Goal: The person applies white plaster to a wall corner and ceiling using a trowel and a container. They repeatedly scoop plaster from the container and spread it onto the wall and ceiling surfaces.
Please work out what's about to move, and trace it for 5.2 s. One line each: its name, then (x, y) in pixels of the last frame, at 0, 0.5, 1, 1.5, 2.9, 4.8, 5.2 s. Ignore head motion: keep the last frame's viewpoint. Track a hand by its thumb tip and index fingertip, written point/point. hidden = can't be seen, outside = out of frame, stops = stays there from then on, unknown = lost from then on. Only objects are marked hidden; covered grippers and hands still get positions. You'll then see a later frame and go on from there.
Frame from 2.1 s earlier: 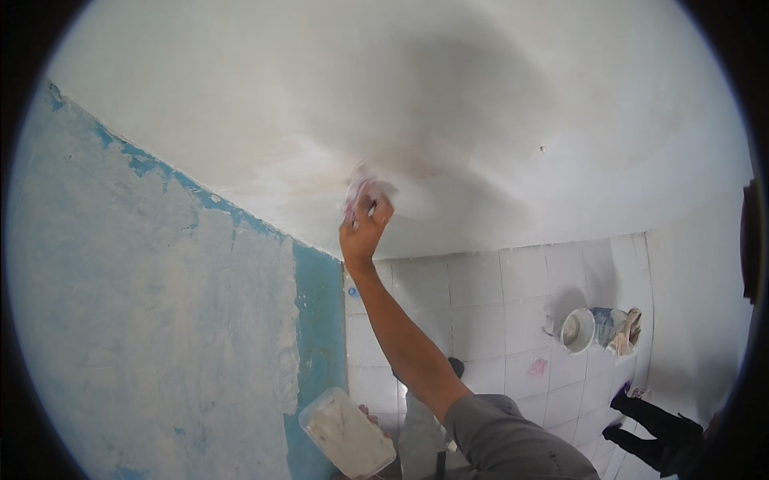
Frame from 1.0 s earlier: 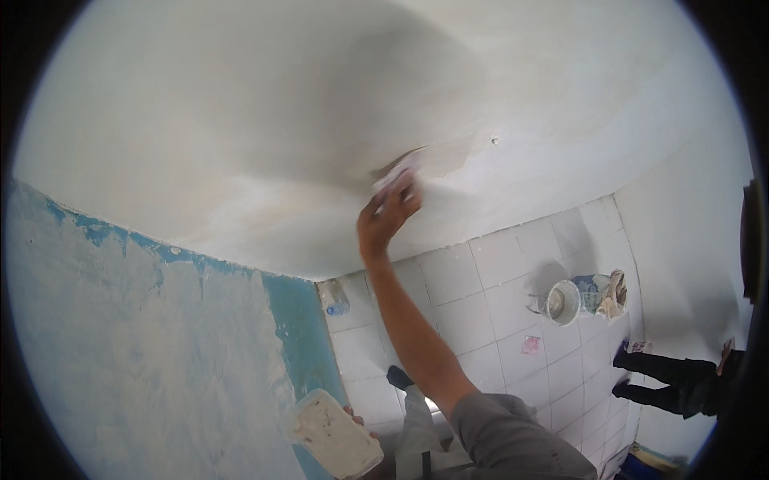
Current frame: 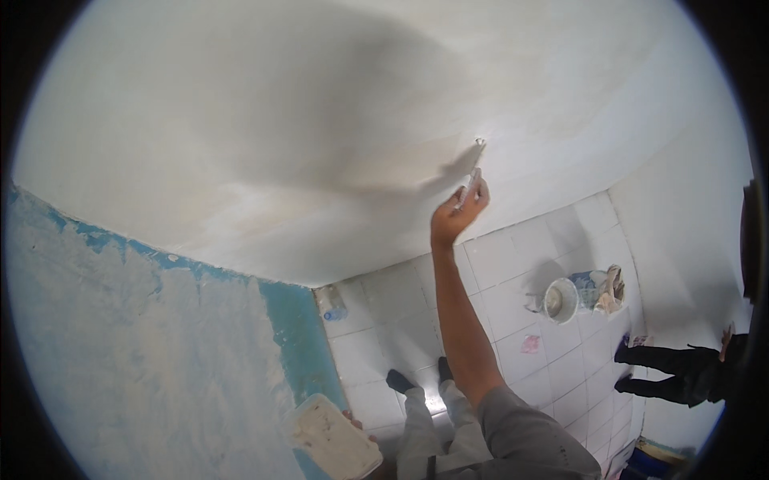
pink plaster scraper: (472, 178) (493, 187) (383, 220) (360, 215) (380, 253) (374, 221) (308, 255)
clear plastic plaster container: (335, 438) (337, 436) (332, 439) (327, 436) (306, 445) (326, 472) (309, 470)
left hand: (352, 426)/(322, 414) (359, 423)/(330, 409) (351, 427)/(321, 411) (346, 426)/(317, 405) (308, 425)/(294, 416) (301, 476)/(308, 452) (283, 470)/(294, 447)
right hand: (451, 189)/(470, 175) (485, 199)/(495, 187) (381, 229)/(385, 209) (346, 231)/(364, 210) (375, 249)/(380, 236) (370, 236)/(378, 223) (308, 262)/(316, 249)

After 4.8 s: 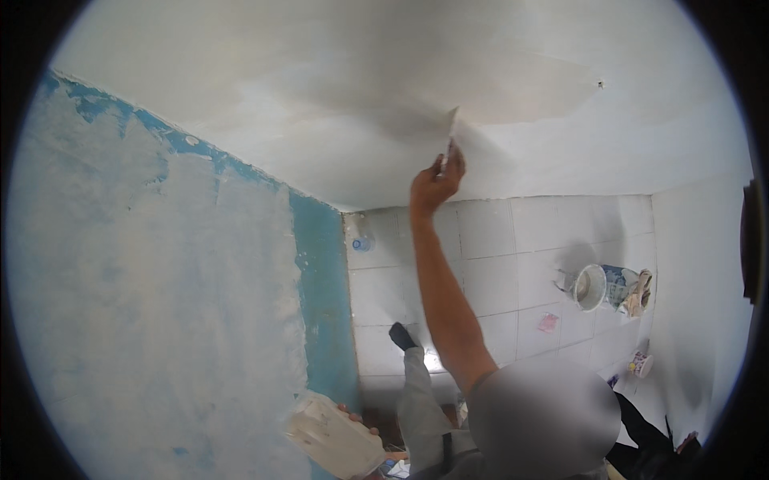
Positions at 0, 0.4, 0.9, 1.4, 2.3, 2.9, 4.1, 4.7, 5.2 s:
pink plaster scraper: (449, 140) (363, 164) (366, 175) (524, 120) (426, 89) (472, 81) (587, 145) (521, 155) (508, 132)
clear plastic plaster container: (335, 436) (314, 430) (312, 417) (312, 416) (324, 406) (325, 412) (347, 399) (339, 404) (357, 402)
left hand: (304, 438)/(317, 408) (282, 426)/(300, 399) (278, 411)/(305, 385) (281, 407)/(311, 387) (333, 387)/(315, 370) (339, 390)/(320, 372) (378, 389)/(359, 366) (351, 390)/(331, 371) (322, 391)/(354, 372)
right hand: (441, 156)/(453, 143) (361, 172)/(374, 158) (370, 181)/(378, 159) (510, 134)/(525, 121) (434, 123)/(449, 90) (478, 111)/(484, 86) (576, 157)/(582, 152) (516, 160)/(522, 149) (515, 148)/(522, 133)

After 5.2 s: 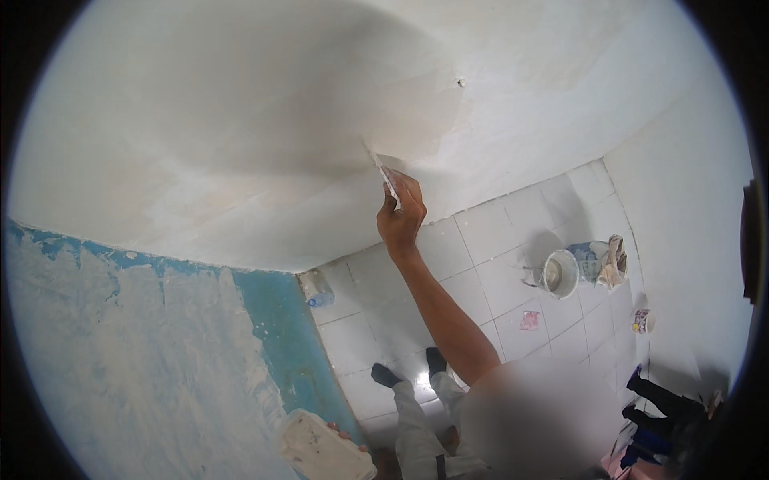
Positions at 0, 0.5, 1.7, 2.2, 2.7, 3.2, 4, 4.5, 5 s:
pink plaster scraper: (382, 172) (361, 151) (408, 178) (389, 203) (327, 218) (374, 180) (353, 203) (439, 164) (388, 200)
clear plastic plaster container: (324, 449) (320, 453) (298, 449) (293, 450) (291, 449) (296, 441) (300, 446) (302, 445) (296, 449)
left hand: (293, 444)/(314, 423) (341, 440)/(304, 423) (265, 445)/(291, 425) (256, 450)/(280, 424) (256, 447)/(284, 423) (260, 440)/(285, 418) (267, 447)/(297, 423) (268, 448)/(291, 421) (258, 450)/(275, 421)
right hand: (396, 183)/(396, 167) (370, 182)/(369, 150) (400, 189)/(409, 179) (383, 215)/(390, 206) (330, 228)/(332, 215) (362, 193)/(373, 177) (351, 216)/(353, 203) (434, 176)/(443, 167) (368, 218)/(380, 199)

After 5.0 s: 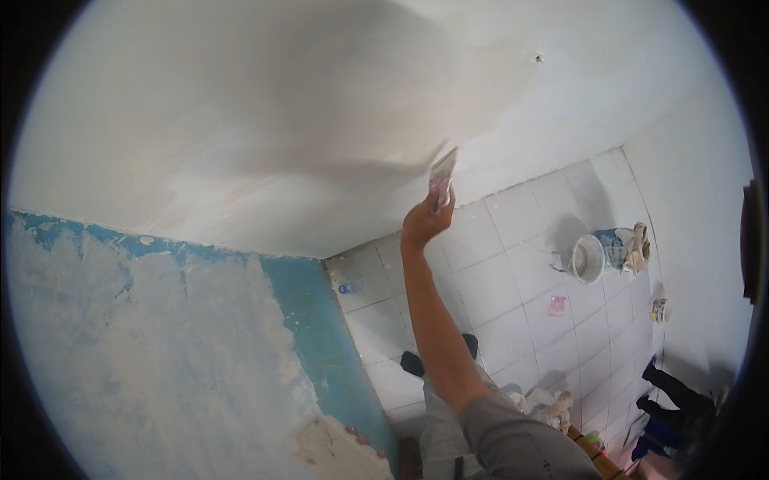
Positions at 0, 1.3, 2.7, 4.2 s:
pink plaster scraper: (442, 178) (417, 196) (446, 166) (545, 102)
clear plastic plaster container: (341, 451) (323, 458) (319, 451) (315, 455)
left hand: (298, 455)/(318, 422) (287, 456)/(320, 434) (287, 447)/(320, 424) (282, 454)/(317, 431)
right hand: (421, 196)/(433, 176) (410, 208)/(413, 198) (432, 184)/(442, 173) (540, 118)/(547, 109)

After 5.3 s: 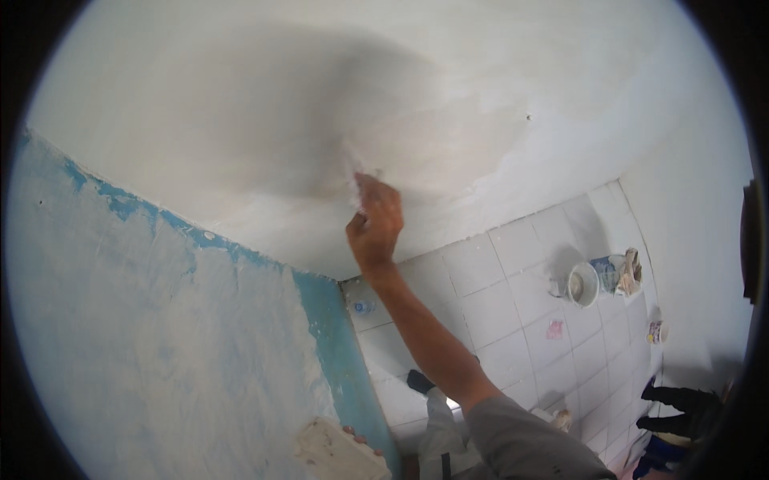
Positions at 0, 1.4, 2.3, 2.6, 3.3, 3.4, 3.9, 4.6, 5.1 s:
pink plaster scraper: (356, 175) (297, 253) (339, 440) (354, 439) (381, 446) (382, 445) (387, 454) (365, 435) (355, 468)
clear plastic plaster container: (340, 452) (343, 458) (353, 426) (363, 427) (372, 426) (376, 423) (367, 444) (376, 438) (367, 426)
left hand: (300, 446)/(337, 416) (330, 451)/(326, 431) (306, 447)/(313, 408) (316, 449)/(326, 409) (324, 442)/(347, 404) (327, 439)/(350, 403) (321, 452)/(333, 418) (325, 457)/(340, 413) (319, 442)/(343, 411)
right hand: (372, 202)/(366, 175) (300, 262)/(293, 249) (336, 448)/(330, 435) (352, 444)/(345, 435) (376, 448)/(374, 439) (378, 448)/(377, 438) (384, 457)/(383, 447) (388, 439)/(374, 428) (371, 472)/(339, 457)

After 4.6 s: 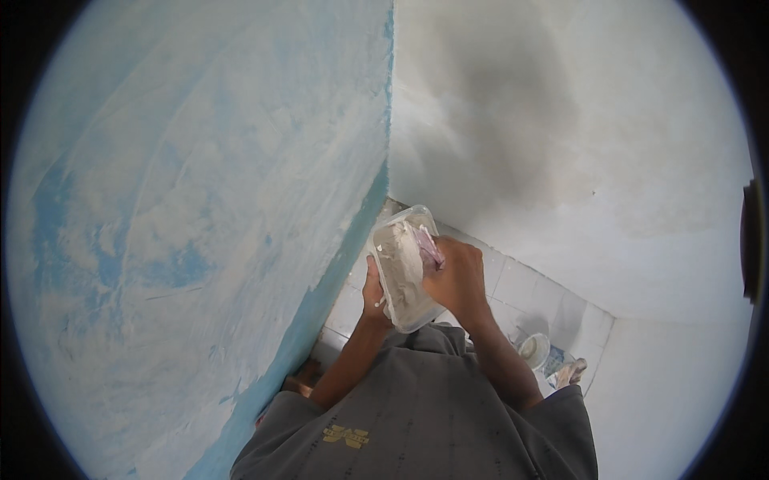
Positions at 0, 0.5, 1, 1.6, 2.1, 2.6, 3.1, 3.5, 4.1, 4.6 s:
pink plaster scraper: (421, 251) (412, 258) (425, 266) (418, 262) (449, 271) (431, 275) (425, 264) (462, 267) (455, 255) (454, 254)
clear plastic plaster container: (407, 268) (413, 254) (413, 259) (411, 261) (420, 261) (423, 265) (417, 274) (417, 270) (415, 267) (403, 264)
left hand: (362, 257)/(401, 237) (369, 245)/(411, 233) (369, 244)/(408, 228) (366, 249)/(403, 231) (387, 251)/(416, 234) (377, 254)/(413, 237) (380, 266)/(408, 244) (376, 259)/(410, 241) (373, 255)/(405, 238) (359, 256)/(392, 234)
right hand: (431, 262)/(430, 250) (417, 268)/(413, 243) (430, 268)/(433, 259) (421, 262)/(426, 259) (447, 270)/(450, 264) (433, 276)/(436, 271) (427, 272)/(434, 265) (457, 266)/(454, 259) (450, 247)/(451, 244) (455, 238)/(456, 239)

